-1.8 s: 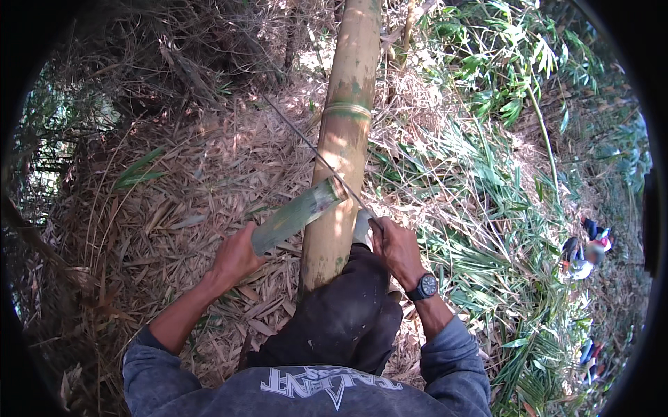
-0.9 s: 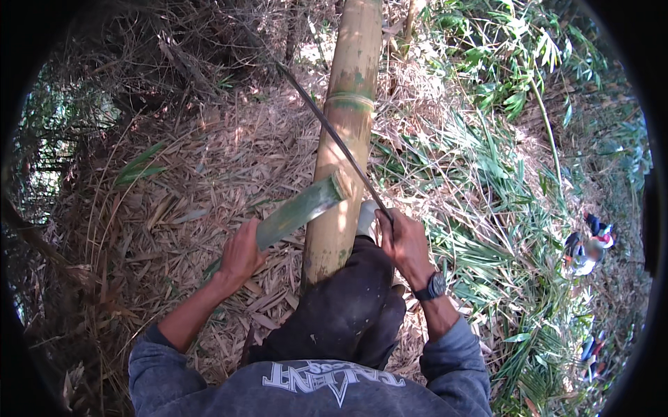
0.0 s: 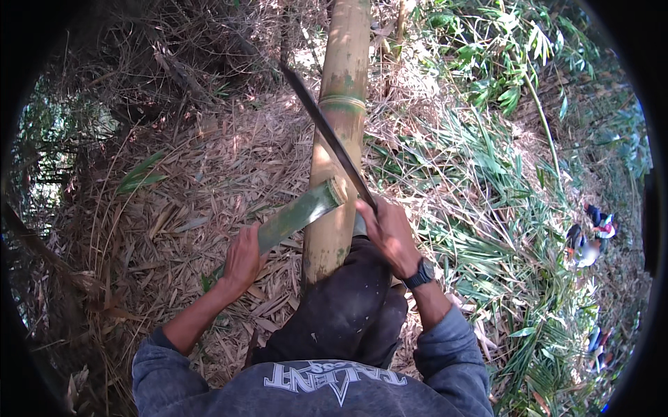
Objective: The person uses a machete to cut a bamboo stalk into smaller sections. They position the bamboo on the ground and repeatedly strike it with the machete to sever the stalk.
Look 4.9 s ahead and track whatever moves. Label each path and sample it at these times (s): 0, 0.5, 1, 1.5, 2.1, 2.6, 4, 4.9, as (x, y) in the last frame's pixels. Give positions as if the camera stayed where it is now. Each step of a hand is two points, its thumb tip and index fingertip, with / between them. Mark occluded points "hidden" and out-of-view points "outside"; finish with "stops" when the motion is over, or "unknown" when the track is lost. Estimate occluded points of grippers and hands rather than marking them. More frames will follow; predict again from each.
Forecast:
green bamboo section: (279, 226) (282, 231) (284, 231) (284, 229) (279, 232) (279, 232) (284, 244) (280, 241)
machete with wooden handle: (342, 156) (333, 147) (343, 183) (331, 173) (332, 177) (344, 161) (332, 182) (324, 189)
left hand: (262, 252)/(256, 223) (270, 252)/(264, 229) (273, 256)/(267, 231) (274, 255)/(269, 236) (273, 257)/(266, 233) (273, 252)/(265, 229) (275, 262)/(269, 236) (274, 261)/(266, 236)
right hand: (356, 207)/(370, 209) (349, 200)/(358, 197) (372, 225)/(379, 224) (371, 225)/(378, 226) (367, 226)/(373, 227) (363, 215)/(372, 221) (371, 229)/(377, 233) (369, 233)/(377, 235)

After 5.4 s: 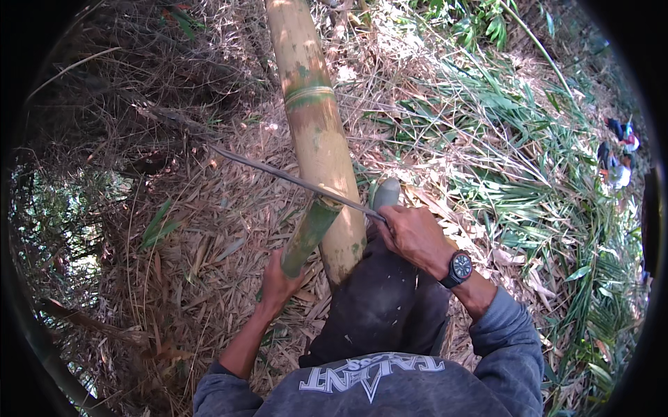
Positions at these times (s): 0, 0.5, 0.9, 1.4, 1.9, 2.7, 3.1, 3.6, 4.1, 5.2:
green bamboo section: (300, 247) (299, 248) (302, 242) (115, 200) hidden (43, 230) (408, 237) (381, 265) (414, 324) (532, 243)
machete with wooden handle: (318, 190) (310, 189) (333, 190) (478, 274) (487, 334) (480, 312) (502, 346) (515, 336) (498, 352) (563, 282)
left hand: (302, 270)/(289, 251) (300, 266)/(286, 249) (302, 267)/(288, 248) (144, 196)/(148, 128) unknown
right hand: (376, 224)/(387, 221) (373, 223)/(383, 221) (383, 219)/(395, 221) (467, 298)/(461, 307) (457, 342)/(451, 346) (481, 312)/(472, 310) (530, 356)/(526, 317) (526, 343)/(517, 336) (510, 351)/(499, 348) (543, 311)/(562, 295)

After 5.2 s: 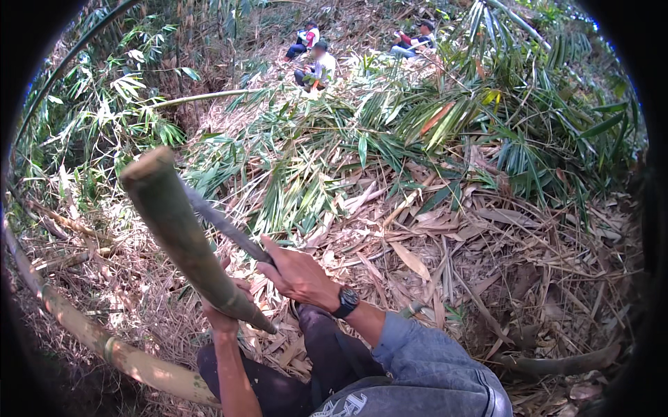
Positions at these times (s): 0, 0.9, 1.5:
green bamboo section: (204, 269) (236, 295) (468, 241)
machete with wooden handle: (242, 241) (192, 311) (193, 316)
left hand: (208, 280)/(230, 271) (246, 300)/(233, 281) (192, 310)/(201, 295)
right hand: (261, 267)/(265, 235) (243, 325)/(261, 264) (488, 214)/(492, 213)

